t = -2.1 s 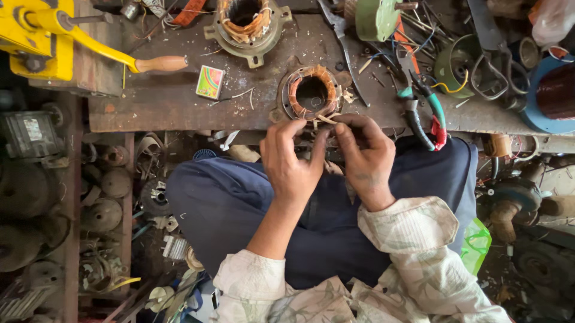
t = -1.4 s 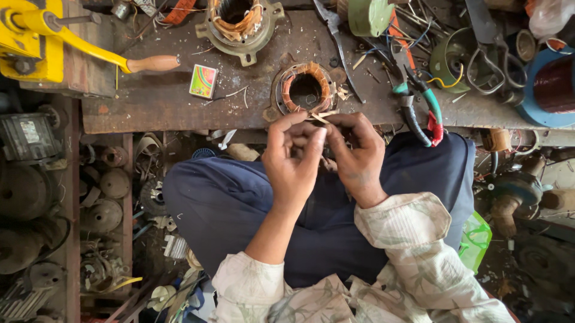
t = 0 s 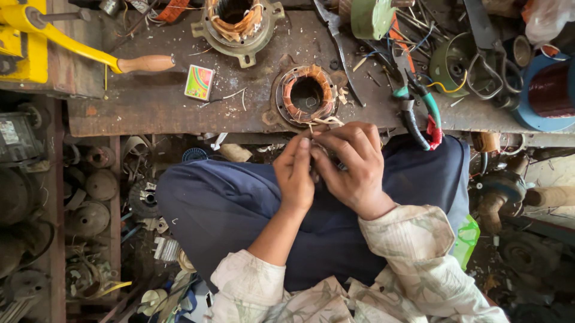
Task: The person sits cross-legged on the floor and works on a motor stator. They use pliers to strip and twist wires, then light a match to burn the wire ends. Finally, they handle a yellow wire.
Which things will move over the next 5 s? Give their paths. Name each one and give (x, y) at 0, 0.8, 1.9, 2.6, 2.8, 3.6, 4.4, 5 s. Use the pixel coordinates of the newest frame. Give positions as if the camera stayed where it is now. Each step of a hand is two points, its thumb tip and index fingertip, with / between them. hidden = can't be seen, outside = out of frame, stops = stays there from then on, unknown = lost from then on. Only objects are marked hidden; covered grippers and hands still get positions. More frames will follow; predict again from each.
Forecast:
pliers with green and red taped handles: (412, 92) (412, 92) (412, 92) (412, 92) (412, 92) (412, 92) (411, 92) (357, 171)
left hand: (305, 143)/(318, 132) (306, 138)/(303, 137) (306, 139)/(314, 132) (305, 139)/(307, 140) (305, 139)/(310, 141) (309, 138)/(317, 135) (308, 142)/(317, 144) (310, 145)/(320, 148)
right hand: (317, 150)/(320, 136) (340, 129)/(343, 123) (324, 144)/(323, 137) (318, 150)/(319, 140) (313, 154)/(316, 148) (317, 155)/(322, 148) (400, 120)/(423, 114) (347, 181)/(353, 177)

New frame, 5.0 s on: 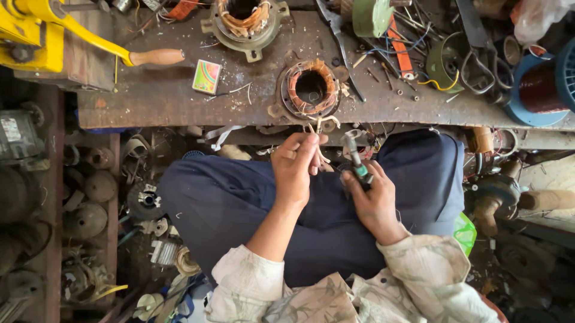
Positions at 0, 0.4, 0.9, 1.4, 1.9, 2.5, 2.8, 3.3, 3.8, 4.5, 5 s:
pliers with green and red taped handles: (358, 164) (355, 163) (420, 98) (397, 75) (398, 83) stops
left hand: (313, 137)/(323, 141) (341, 154)/(345, 155) (293, 130)/(294, 126) (312, 126)/(311, 125) (311, 136)/(309, 137) (306, 136)/(306, 133) (303, 135)/(305, 139) (306, 134)/(306, 137) (307, 139)/(306, 133) (302, 136)/(300, 132) (295, 136)/(291, 132)
right hand: (349, 174)/(354, 170) (349, 178)/(352, 166) (405, 121)/(424, 112) (387, 103)/(407, 91) (331, 131)/(332, 123) (316, 135)/(321, 128) (316, 136)/(320, 129) (320, 136)/(320, 129) (320, 135)/(324, 127) (328, 133)/(334, 128) (306, 133)/(299, 120)

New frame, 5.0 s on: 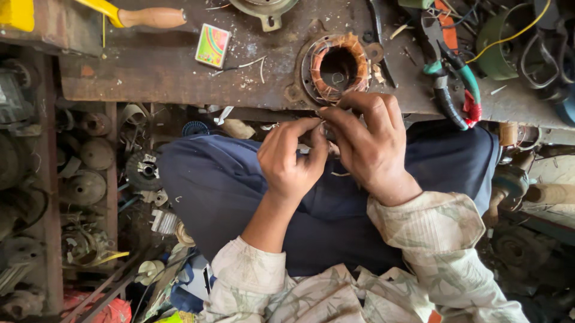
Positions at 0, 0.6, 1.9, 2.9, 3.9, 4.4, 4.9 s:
left hand: (318, 125)/(314, 121) (306, 113)/(309, 112) (304, 109)/(309, 128) (310, 117)/(305, 119) (313, 120)/(308, 104) (308, 116)/(312, 110) (307, 117)/(304, 113)

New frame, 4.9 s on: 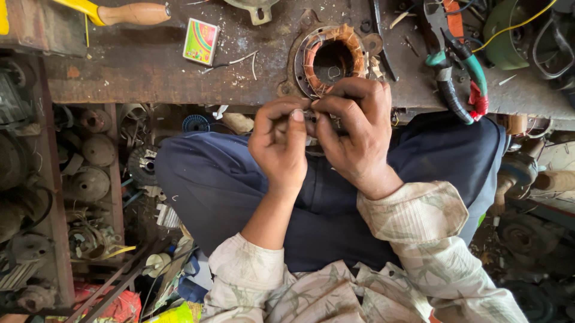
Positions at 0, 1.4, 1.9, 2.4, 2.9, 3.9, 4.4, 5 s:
left hand: (299, 113)/(296, 108) (289, 116)/(281, 100) (313, 119)/(302, 111) (345, 124)/(337, 121) (351, 135)/(346, 131) (359, 126)/(357, 125) (361, 126)/(358, 124) (357, 128)/(356, 118)
right hand: (321, 113)/(321, 103) (323, 113)/(323, 101) (358, 138)/(368, 136) (370, 130)/(375, 123) (370, 127)/(374, 121) (366, 112)/(367, 112) (367, 101)/(364, 105) (429, 80)/(463, 73)

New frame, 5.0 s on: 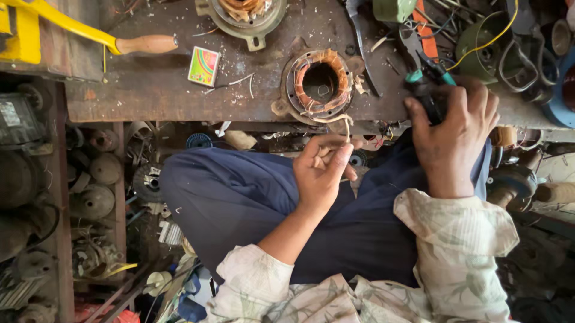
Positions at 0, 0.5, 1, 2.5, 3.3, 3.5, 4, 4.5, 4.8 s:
pliers with green and red taped handles: (424, 75) (421, 150) (380, 160) (400, 147) (393, 159) (361, 165) (357, 162) (354, 168) (385, 161)
left hand: (346, 149)/(346, 140) (344, 151)/(342, 140) (339, 150)/(338, 139) (316, 129)/(304, 125) (302, 121)/(296, 125) (309, 129)/(298, 126) (320, 141)/(312, 130) (320, 141)/(311, 132) (321, 146)/(315, 139)
right hand: (411, 104)/(441, 97) (397, 160)/(396, 155) (386, 182)/(381, 155) (395, 155)/(390, 144) (385, 168)/(379, 154) (363, 178)/(363, 162) (358, 176)/(365, 154) (358, 175)/(361, 167) (379, 165)/(381, 158)

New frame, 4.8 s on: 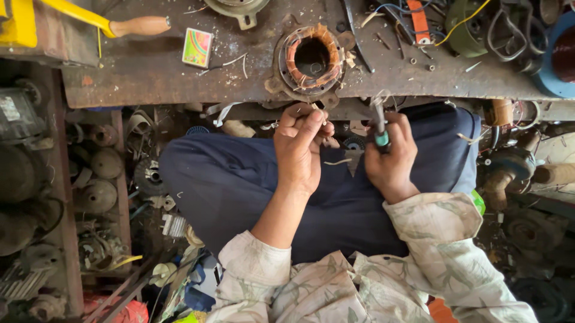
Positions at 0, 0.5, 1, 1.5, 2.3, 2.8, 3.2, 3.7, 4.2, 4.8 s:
pliers with green and red taped handles: (380, 132) (354, 137) (354, 134) (357, 132) (349, 140) (348, 141) (353, 134) (350, 134) (362, 136) (348, 124)
left hand: (316, 116)/(311, 110) (314, 112)/(318, 108) (316, 111)/(316, 106) (315, 111)/(318, 101) (312, 112)/(316, 103) (312, 111)/(315, 104) (317, 111)/(317, 105) (313, 108)/(316, 101) (310, 106)/(314, 103) (317, 111)/(317, 99)
right hand: (374, 137)/(377, 129) (354, 150)/(355, 128) (359, 147)/(360, 133) (362, 153)/(359, 127) (354, 158)/(355, 137) (351, 153)/(360, 130) (338, 134)/(357, 122) (339, 134)/(350, 129) (369, 154)/(362, 129) (358, 149)/(361, 120)

